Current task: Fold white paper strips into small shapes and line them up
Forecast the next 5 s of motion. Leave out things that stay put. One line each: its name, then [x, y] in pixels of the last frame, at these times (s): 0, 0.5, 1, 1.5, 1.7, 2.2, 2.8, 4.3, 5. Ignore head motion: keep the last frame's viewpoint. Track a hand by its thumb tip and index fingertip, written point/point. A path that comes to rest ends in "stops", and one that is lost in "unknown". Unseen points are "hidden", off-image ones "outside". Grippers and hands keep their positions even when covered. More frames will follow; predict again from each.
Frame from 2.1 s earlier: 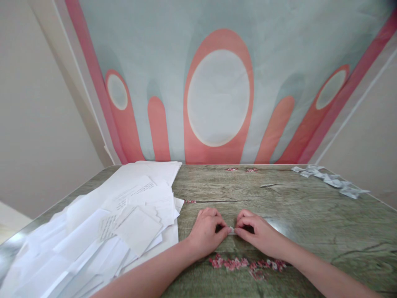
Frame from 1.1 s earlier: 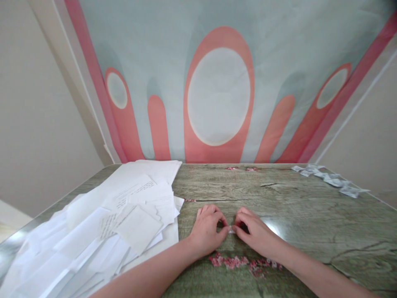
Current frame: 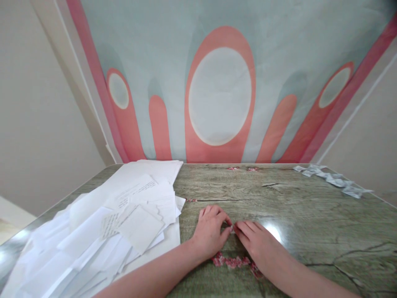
left hand: [231, 230]/[231, 225] [230, 238]/[230, 233] [234, 249]/[234, 234] [233, 243]/[234, 230] [235, 249]/[235, 232] [233, 244]/[233, 235] [233, 236]/[233, 237] [232, 229]/[233, 232] [231, 226]/[232, 230]
right hand: [245, 239]/[236, 235] [244, 244]/[238, 241] [248, 243]/[235, 232] [247, 246]/[235, 232] [246, 243]/[236, 234] [247, 237]/[239, 236] [240, 233]/[237, 235] [240, 228]/[240, 234] [241, 223]/[243, 232]

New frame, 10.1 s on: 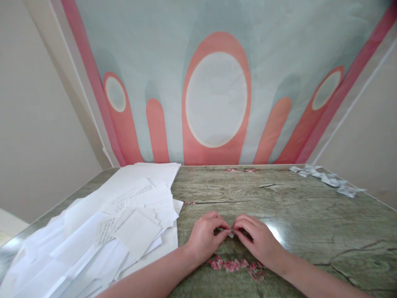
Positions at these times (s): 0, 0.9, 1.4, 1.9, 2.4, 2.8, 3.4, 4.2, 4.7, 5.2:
small folded paper boat: [231, 233] [231, 232] [230, 225] [230, 227] [229, 226] [231, 218] [230, 220] [231, 227] [232, 227] [233, 221]
left hand: [229, 232]/[231, 233] [228, 230]/[230, 234] [226, 225]/[227, 228] [226, 224]/[227, 230] [225, 221]/[225, 228] [221, 215]/[222, 220] [228, 224]/[226, 217] [231, 230]/[231, 232] [230, 229]/[230, 233] [227, 224]/[227, 226]
right hand: [237, 232]/[235, 234] [237, 231]/[234, 234] [240, 227]/[237, 229] [238, 226]/[237, 230] [237, 224]/[237, 229] [241, 218]/[239, 222] [239, 219]/[238, 224] [236, 229]/[235, 232] [237, 229]/[237, 236] [238, 225]/[238, 227]

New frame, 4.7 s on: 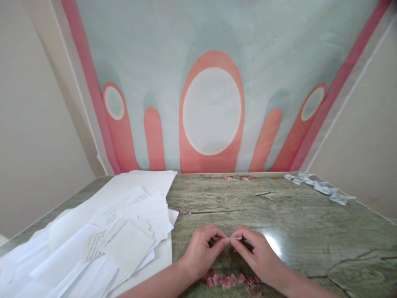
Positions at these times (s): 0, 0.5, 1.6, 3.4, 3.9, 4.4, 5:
small folded paper boat: [229, 238] [230, 233] [228, 229] [229, 225] [229, 225] [229, 226] [227, 235]
left hand: [227, 241]/[227, 246] [224, 235]/[224, 238] [220, 230]/[223, 234] unknown
right hand: [233, 241]/[234, 248] [235, 237]/[235, 239] [238, 231]/[236, 238] [240, 228]/[237, 231] [240, 225]/[237, 229] [239, 226]/[237, 230] [236, 233]/[233, 238]

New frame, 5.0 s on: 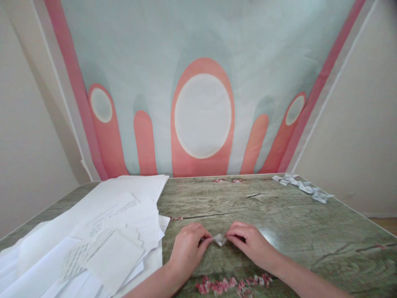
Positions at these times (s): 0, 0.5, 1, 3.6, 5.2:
small folded paper boat: [220, 239] [256, 193] [292, 181] hidden hidden
white paper slip with writing: [115, 258] [115, 258] [115, 258] [115, 258] [113, 269]
left hand: [210, 238]/[211, 243] [210, 232]/[211, 238] [210, 233]/[213, 238] [212, 235]/[214, 239] [130, 286]/[129, 261]
right hand: [228, 237]/[225, 243] [263, 192]/[262, 194] [299, 180]/[298, 175] unknown

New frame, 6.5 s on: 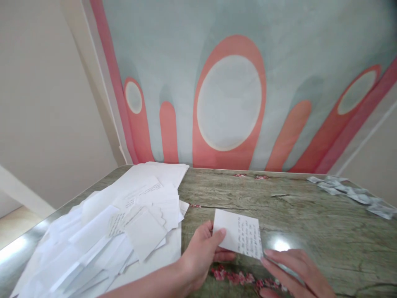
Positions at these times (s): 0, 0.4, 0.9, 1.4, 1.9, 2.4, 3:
white paper slip with writing: [237, 233] [243, 245] [246, 247] [248, 250] stops
left hand: [230, 229]/[228, 230] [234, 246]/[231, 230] [235, 258]/[237, 267] [233, 244]/[237, 248] outside/[263, 266] outside/[257, 261] outside/[258, 264]

